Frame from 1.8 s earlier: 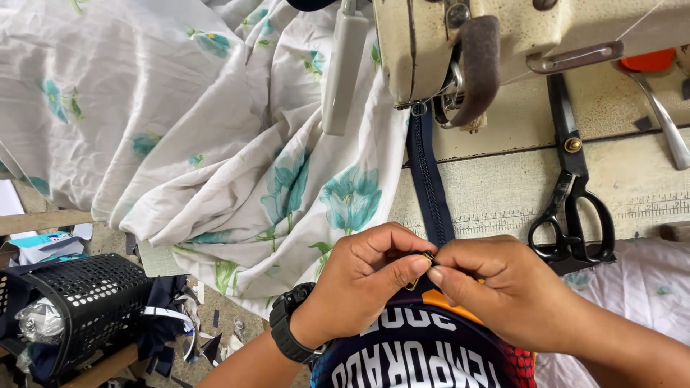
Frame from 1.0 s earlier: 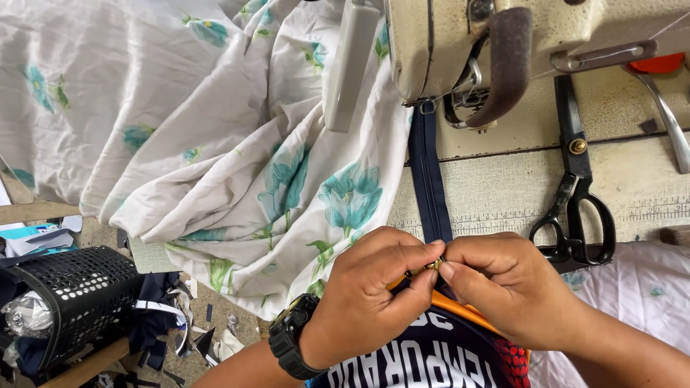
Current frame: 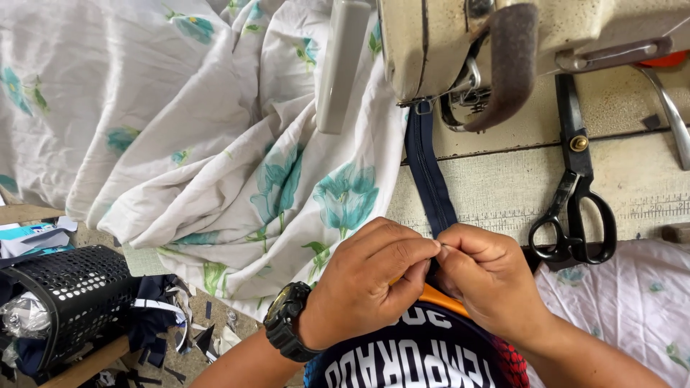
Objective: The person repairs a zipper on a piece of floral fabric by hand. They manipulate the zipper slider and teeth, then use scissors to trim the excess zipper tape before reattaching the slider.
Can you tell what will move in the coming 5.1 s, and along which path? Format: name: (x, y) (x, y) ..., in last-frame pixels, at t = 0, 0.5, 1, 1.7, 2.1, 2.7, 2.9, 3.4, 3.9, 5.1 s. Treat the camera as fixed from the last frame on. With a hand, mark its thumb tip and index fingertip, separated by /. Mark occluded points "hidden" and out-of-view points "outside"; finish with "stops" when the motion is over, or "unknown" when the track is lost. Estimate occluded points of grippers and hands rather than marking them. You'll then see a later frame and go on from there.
navy zipper tape: (429, 183) (431, 174) (449, 182) (462, 183) (466, 182) (451, 194) (445, 193) (453, 196) (463, 207) (461, 204)
gold zipper slider: hidden hidden (422, 255) (424, 268) (416, 256) (405, 240) (397, 247) (427, 267) (420, 262) (431, 283)
black tailor scissors: (578, 170) (578, 170) (578, 170) (578, 170) (578, 170) (578, 170) (580, 126) (490, 288) (555, 327) (584, 328)
left hand: (424, 257)/(436, 247) (419, 252)/(421, 253) (425, 262)/(424, 251) (431, 276)/(434, 258) (428, 266)/(433, 254) (401, 245)/(406, 237) (393, 251)/(400, 243) (421, 270)/(425, 263) (416, 266)/(426, 262) (439, 289)/(429, 295)
right hand: (438, 250)/(439, 271) (431, 245)/(432, 258) (442, 265)/(444, 275) (443, 274)/(451, 287) (440, 262)/(443, 274) (555, 111)/(594, 104) (562, 123)/(575, 126) (438, 282)/(452, 285) (483, 301)/(460, 288) (454, 294)/(465, 272)

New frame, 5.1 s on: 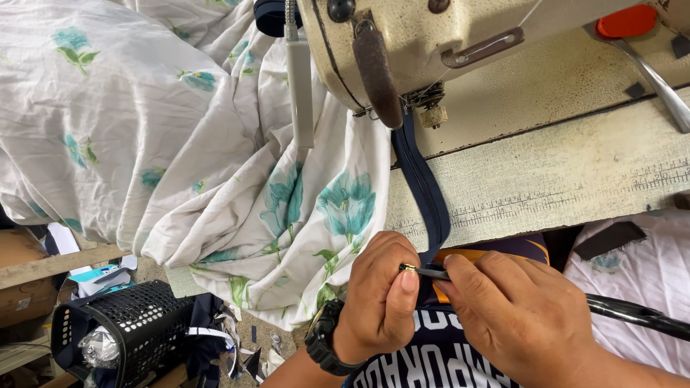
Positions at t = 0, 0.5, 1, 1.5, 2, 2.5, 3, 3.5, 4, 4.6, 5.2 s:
navy zipper tape: (428, 195) (420, 194) (417, 193) (402, 204) (415, 208) (423, 207) (411, 211) (404, 206) (404, 209) (400, 206) (406, 207)
gold zipper slider: (410, 269) (411, 286) (409, 281) (411, 276) (406, 284) (410, 285) (411, 300) (419, 279) (421, 265) (413, 268) (412, 265)
black tailor scissors: (561, 299) (548, 295) (528, 286) (545, 281) (546, 291) (537, 290) (545, 280) (560, 272) (564, 272) (562, 273) (561, 280)
left hand: (410, 272)/(414, 283) (417, 288)/(413, 291) (418, 285)/(411, 288) (408, 293)/(421, 271) (396, 272)/(405, 297) (399, 268)/(408, 296) (413, 296)/(421, 303) (419, 284)/(432, 275) (420, 282)/(434, 258) (431, 277)/(421, 279) (410, 272)/(400, 275)
right hand: (443, 281)/(452, 261) (443, 297)/(449, 276) (444, 296)/(446, 276) (442, 285)/(452, 259) (429, 297)/(434, 270) (431, 300)/(434, 276) (442, 304)/(448, 267) (454, 285)/(458, 263) (449, 273)/(453, 257) (445, 273)/(454, 258) (440, 276)/(450, 263)

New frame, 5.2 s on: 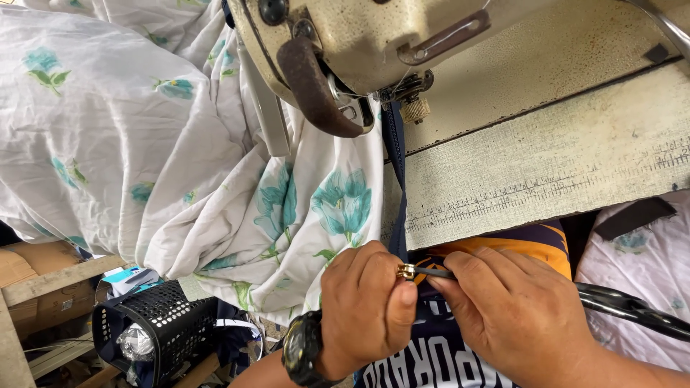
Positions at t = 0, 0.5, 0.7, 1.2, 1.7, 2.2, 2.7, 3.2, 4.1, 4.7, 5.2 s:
navy zipper tape: (402, 205) (414, 185) (414, 185) (414, 185) (414, 185) (414, 185) (414, 185) (414, 185) (414, 185) (414, 185) (412, 197)
gold zipper slider: (405, 272) hidden hidden hidden hidden hidden hidden (371, 239) (397, 294) (469, 306) (525, 303)
black tailor scissors: (561, 293) (546, 294) (549, 295) (542, 297) (530, 291) (533, 292) (520, 288) (563, 204) (572, 93) stops
left hand: (402, 281)/(396, 281) (398, 258)/(402, 290) (396, 258)/(405, 292) (400, 256)/(403, 294) (402, 241)/(408, 275) (399, 266)/(394, 296) (400, 255)/(397, 289) (357, 232)/(372, 260) (379, 310)/(387, 301) (415, 281)/(416, 280) (449, 291)/(457, 291)
right hand: (438, 279)/(450, 264) (432, 287)/(446, 276) (429, 287)/(446, 276) (427, 290)/(448, 293) (425, 275)/(451, 283) (425, 294)/(443, 289) (424, 283)/(447, 294) (507, 180)/(518, 171) (416, 307)/(414, 278) (480, 314)/(477, 297) (526, 320)/(519, 298)

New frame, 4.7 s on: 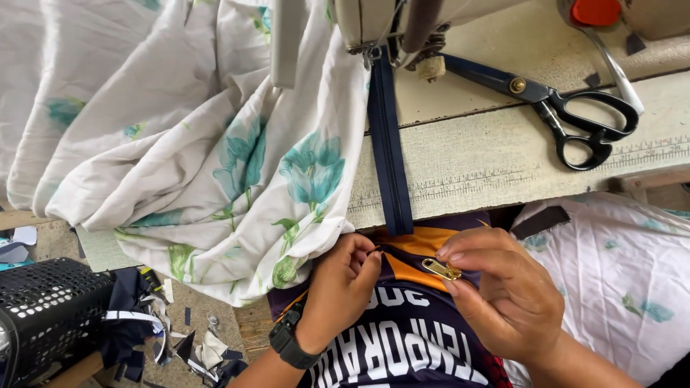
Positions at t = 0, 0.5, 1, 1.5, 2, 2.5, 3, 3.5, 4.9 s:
navy zipper tape: (389, 156) (388, 170) (363, 197) (378, 187) (376, 173) (375, 167) (376, 166) (384, 166) (384, 158)
gold zipper slider: (443, 269) (487, 269) (450, 284) (507, 255) (467, 232) (458, 219) (470, 213) (447, 225) (443, 207)
left hand: (377, 255)/(375, 255) (408, 266)/(415, 266) (406, 272)/(401, 282) (438, 246)/(433, 249) (424, 232)/(428, 225) (418, 215)/(421, 206) (421, 218)/(422, 209) (443, 231)/(446, 213) (431, 207)/(411, 228)
right hand: (451, 277)/(452, 260) (486, 285)/(484, 264) (454, 295)/(454, 276) (507, 268)/(506, 251) (479, 240)/(467, 219) (468, 231)/(456, 199) (467, 224)/(457, 198) (458, 240)/(455, 223) (450, 216)/(452, 204)

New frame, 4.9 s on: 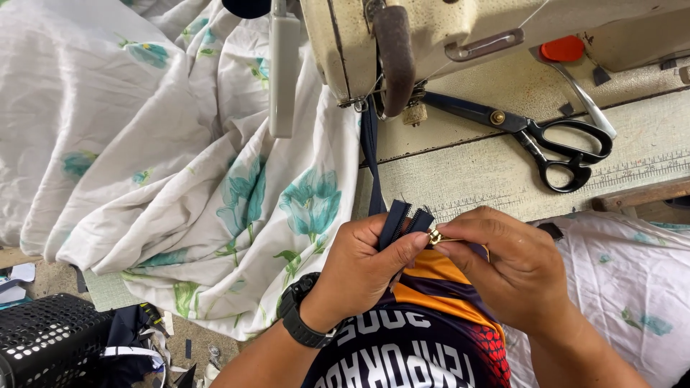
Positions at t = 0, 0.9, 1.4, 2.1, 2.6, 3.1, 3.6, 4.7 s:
gold zipper slider: (434, 236) (448, 226) (445, 239) (434, 241) (435, 232) (411, 237) (414, 238) (420, 236)
left hand: (423, 238)/(405, 258) (430, 253)/(401, 273) (426, 253)/(409, 272) (424, 247)/(419, 240) (421, 243)/(420, 224) (403, 238)/(405, 218) (401, 240)/(405, 221) (411, 249)/(405, 222)
right hand: (442, 244)/(442, 233) (455, 234)/(452, 229) (457, 244)/(452, 240) (447, 243)/(444, 240) (451, 236)/(459, 227) (421, 248)/(425, 245) (422, 247)/(423, 241) (429, 246)/(428, 228)

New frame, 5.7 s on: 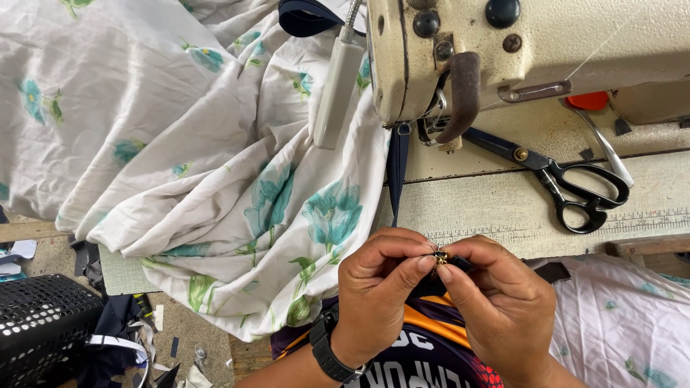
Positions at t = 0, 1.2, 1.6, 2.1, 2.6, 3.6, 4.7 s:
gold zipper slider: (440, 257) (426, 248) (426, 257) (436, 270) (438, 275) (434, 279) (440, 280)
left hand: (431, 259)/(427, 254) (417, 248)/(417, 241) (418, 250)/(416, 241) (430, 263)/(428, 256) (433, 268)/(433, 260) (429, 273)/(428, 266) (441, 289)/(439, 271)
right hand: (444, 267)/(445, 252) (448, 267)/(454, 237) (446, 267)/(446, 262) (448, 281)/(451, 289) (452, 286)/(456, 292) (450, 285)/(445, 280) (455, 283)/(455, 289)

